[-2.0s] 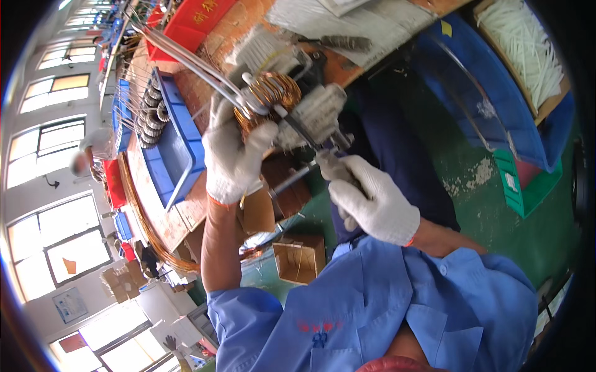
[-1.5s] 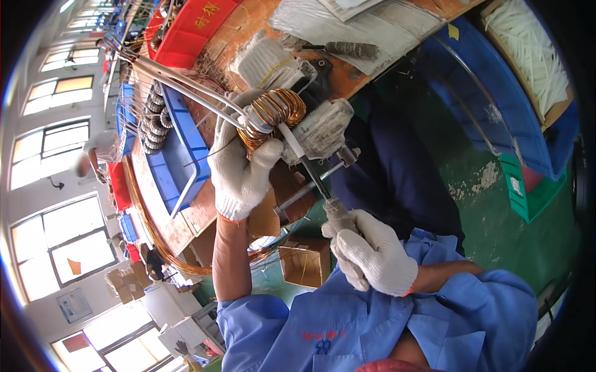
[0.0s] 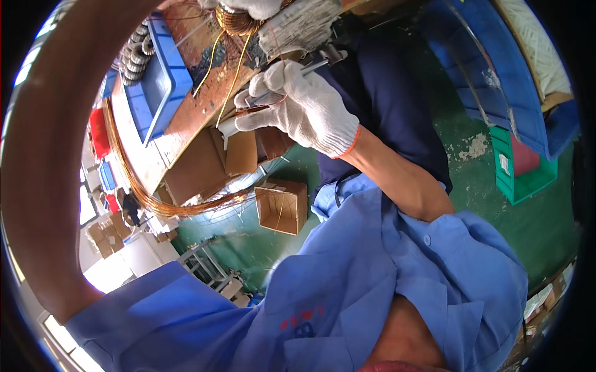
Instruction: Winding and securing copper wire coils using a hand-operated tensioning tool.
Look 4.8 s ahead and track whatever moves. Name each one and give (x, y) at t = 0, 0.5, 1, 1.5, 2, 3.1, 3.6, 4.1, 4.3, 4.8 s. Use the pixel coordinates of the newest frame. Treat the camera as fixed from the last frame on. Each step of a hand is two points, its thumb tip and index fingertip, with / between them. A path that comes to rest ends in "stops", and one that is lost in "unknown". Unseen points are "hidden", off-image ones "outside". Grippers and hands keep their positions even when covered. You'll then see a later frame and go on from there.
fully wound copper toroidal coil: (238, 16) (203, 35) (218, 121) (257, 112) (294, 141) (341, 142) (342, 133) (352, 116) (353, 119) (360, 127)
metal vise handle: (291, 80) (349, 48) (338, 63) stops
left hand: outside (191, 35)/(186, 14) (213, 126)/(205, 104) (251, 117)/(245, 99) (288, 157)/(281, 106) (340, 117)/(348, 106) (346, 115)/(352, 103) (359, 118)/(340, 94) (362, 125)/(342, 97) (371, 135)/(327, 78)
right hand: (296, 71)/(280, 82) (381, 51)/(384, 19) (298, 199)/(281, 143) (331, 252)/(299, 241) (367, 81)/(371, 83) (360, 69)/(358, 70) (369, 95)/(349, 87) (371, 145)/(370, 132) (371, 152)/(367, 140) (381, 163)/(388, 153)

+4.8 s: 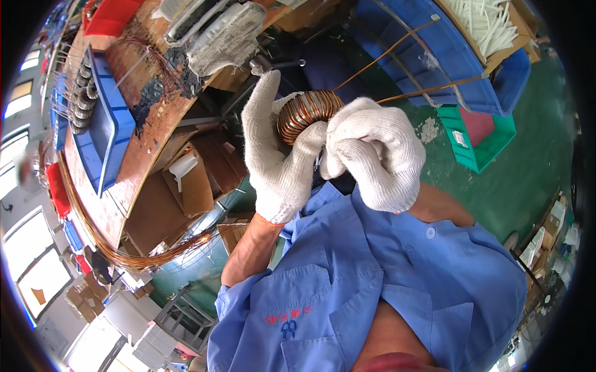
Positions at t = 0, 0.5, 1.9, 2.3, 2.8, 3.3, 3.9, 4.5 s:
fully wound copper toroidal coil: (309, 117) (309, 108) (277, 151) (254, 154) (267, 166) (265, 161) (76, 49) (59, 22)
left hand: (322, 126)/(272, 78) (326, 125)/(300, 78) (262, 149)/(283, 115) (258, 156)/(245, 116) (288, 170)/(255, 129) (268, 163)/(257, 120) (66, 43)/(76, 33) unknown
right hand: (337, 147)/(342, 133) (360, 71)/(355, 77) (316, 146)/(306, 133) (366, 90)/(355, 89) (345, 54)/(339, 85) (289, 101)/(285, 109) outside outside

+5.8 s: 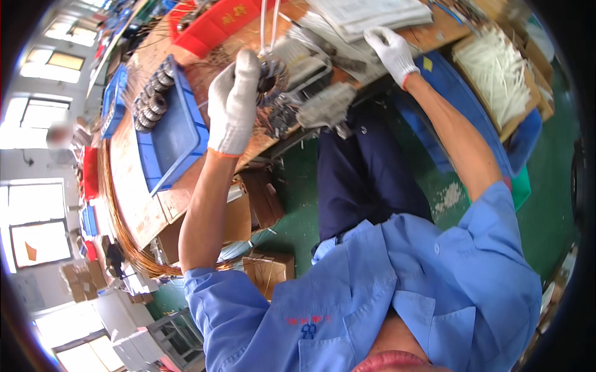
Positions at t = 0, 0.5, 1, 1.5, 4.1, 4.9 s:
partly wound toroidal coil with white leads: (267, 78) (308, 78) (309, 81) (295, 82) (309, 79) (309, 79)
metal vise handle: hidden (340, 137) (310, 154) hidden (370, 117) (370, 117)
left hand: (247, 52)/(268, 63) (314, 78)/(307, 65) (297, 91)/(289, 59) (279, 101)/(279, 87) unknown
right hand: (367, 37)/(369, 36) (339, 146)/(339, 136) (311, 180)/(294, 157) (352, 111)/(347, 108) (233, 58)/(239, 64) (539, 165)/(527, 164)

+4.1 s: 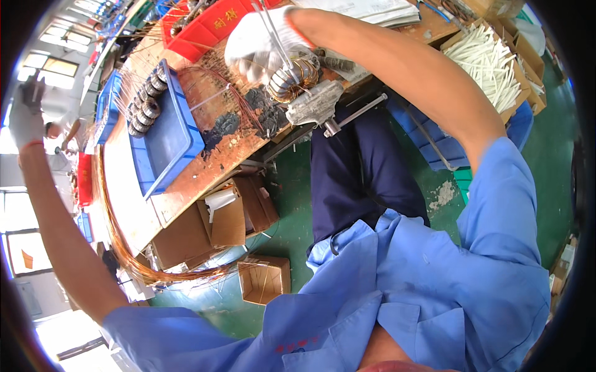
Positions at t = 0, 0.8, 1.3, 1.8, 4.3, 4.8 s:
long copper wire strand: hidden (319, 90) (375, 114) (371, 166) (373, 107) (383, 147)
right hand: (222, 61)/(227, 66) (530, 149)/(518, 149) (533, 162)/(528, 148) (426, 126)/(409, 124) (513, 273)/(517, 270) (459, 158)/(459, 150)

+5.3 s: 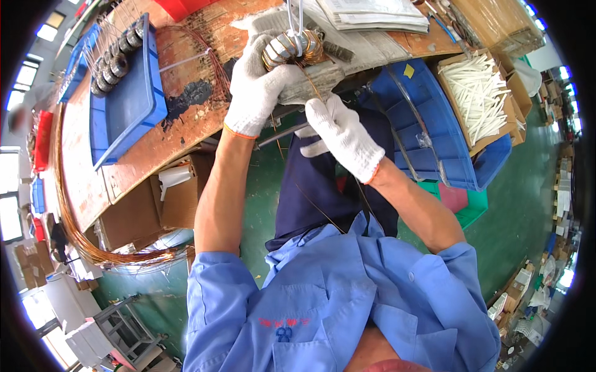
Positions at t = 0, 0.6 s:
left hand: (297, 70)/(293, 41) (321, 54)/(292, 32)
right hand: (304, 110)/(309, 109) (263, 147)/(255, 128)

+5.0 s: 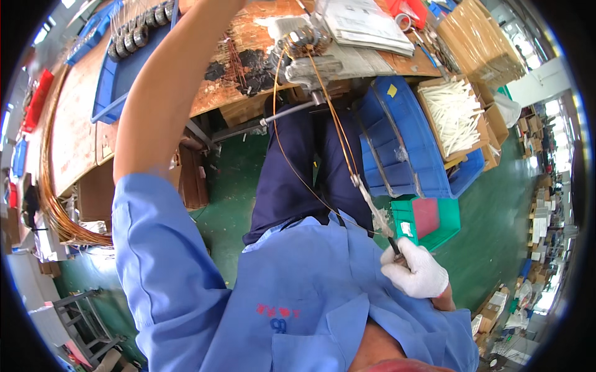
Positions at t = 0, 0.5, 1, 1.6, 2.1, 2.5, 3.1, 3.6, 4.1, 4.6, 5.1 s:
hook tool with taped handle: (387, 232) (370, 310) (393, 217) (329, 69) (361, 287) (332, 182) (349, 174) (320, 257) (343, 134) (320, 224) (339, 151)
long copper wire strand: (343, 139) (278, 287) (265, 243) (224, 153) (348, 198) (280, 25) (326, 87) (323, 23) (179, 123) (344, 22) (315, 77)
left hand: outside (295, 34)/(268, 29) outside outside (231, 27)/(212, 8) outside outside outside outside outside outside
right hand: (386, 265)/(391, 258) (382, 324)/(385, 317) (398, 240)/(406, 235) (333, 91)/(341, 100) (377, 308)/(376, 302) (350, 210)/(348, 219) (358, 211)/(356, 213) (359, 259)/(356, 255) (346, 164)/(348, 168) (365, 251)/(354, 249) (355, 205)/(350, 198)

